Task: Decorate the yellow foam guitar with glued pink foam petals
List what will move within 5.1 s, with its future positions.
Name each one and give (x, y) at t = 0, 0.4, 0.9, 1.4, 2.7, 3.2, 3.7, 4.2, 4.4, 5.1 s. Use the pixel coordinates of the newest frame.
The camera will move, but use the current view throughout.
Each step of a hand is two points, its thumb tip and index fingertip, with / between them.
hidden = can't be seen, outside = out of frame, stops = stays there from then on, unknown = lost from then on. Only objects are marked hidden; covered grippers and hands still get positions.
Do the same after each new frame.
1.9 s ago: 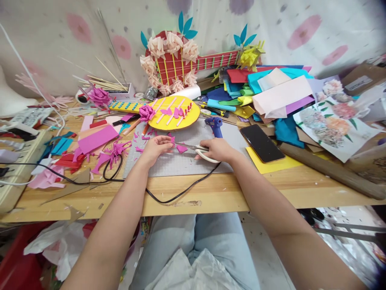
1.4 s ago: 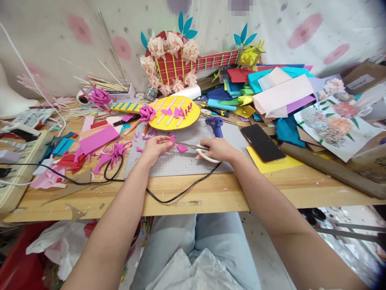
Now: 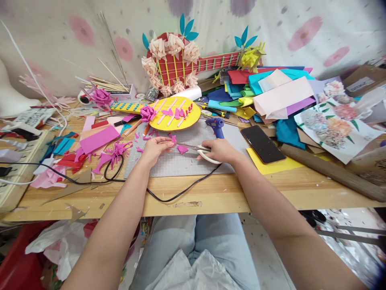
white-handled scissors: (198, 150) (199, 150) (199, 150) (198, 150) (197, 151) (198, 151) (198, 151) (252, 119) (231, 134) (226, 133)
small pink foam petal: (174, 140) (174, 140) (173, 140) (174, 140) (173, 140) (173, 140) (173, 140) (166, 135) (154, 131) (168, 139)
left hand: (175, 144)/(171, 141) (175, 144)/(172, 141) (174, 143)/(171, 140) (175, 144)/(171, 141) (174, 143)/(170, 140) (175, 144)/(170, 141) (174, 144)/(170, 140) (167, 138)/(164, 135) (156, 134)/(153, 130) (170, 143)/(167, 139)
right hand: (196, 157)/(205, 154) (196, 158)/(205, 154) (197, 157)/(206, 154) (196, 158)/(206, 155) (195, 159)/(204, 155) (195, 159)/(205, 155) (196, 158)/(206, 155) (240, 119)/(245, 122) (230, 136)/(235, 136) (178, 136)/(179, 130)

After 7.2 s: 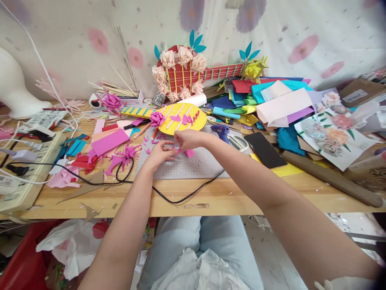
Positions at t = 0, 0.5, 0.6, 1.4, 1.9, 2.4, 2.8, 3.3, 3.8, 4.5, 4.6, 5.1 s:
blue hot glue gun: (222, 132) (222, 132) (222, 132) (213, 141) (198, 147) (198, 147) (199, 146) (200, 145) (203, 143) (199, 147) (199, 146) (230, 129)
small pink foam petal: (178, 149) (173, 144) (172, 143) (174, 144) stops
left hand: (180, 152)/(175, 144) (173, 145)/(167, 141) (172, 144)/(166, 140) (173, 144)/(169, 141) stops
right hand: (184, 151)/(177, 144) (213, 112)/(216, 109) (244, 105)/(246, 106) (208, 146)/(209, 149) (194, 153)/(197, 156) (193, 153)/(195, 154) (193, 153)/(195, 153) (195, 150)/(196, 150) (197, 149)/(198, 149) (194, 153)/(195, 153) (194, 153)/(196, 154) (220, 132)/(220, 140)

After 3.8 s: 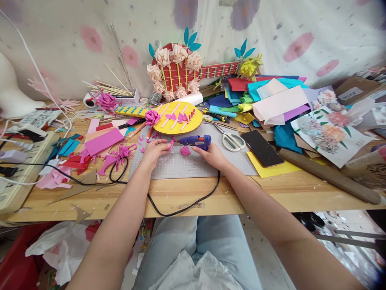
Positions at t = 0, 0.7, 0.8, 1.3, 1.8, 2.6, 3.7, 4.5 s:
blue hot glue gun: (198, 142) (194, 145) (194, 145) (224, 126) (218, 129) (218, 132) stops
small pink foam petal: (172, 143) (172, 143) (172, 143) (171, 143) (176, 144) (181, 149) stops
left hand: (171, 144)/(167, 142) (171, 144)/(166, 142) (171, 144)/(166, 142) (170, 143)/(165, 141) (176, 145)/(171, 140) (182, 149)/(178, 143) stops
right hand: (191, 147)/(193, 148) (189, 152)/(191, 152) (189, 152)/(191, 153) (215, 130)/(215, 139) (214, 130)/(221, 123) (184, 149)/(182, 140) (184, 146)/(189, 140) (186, 146)/(187, 140)

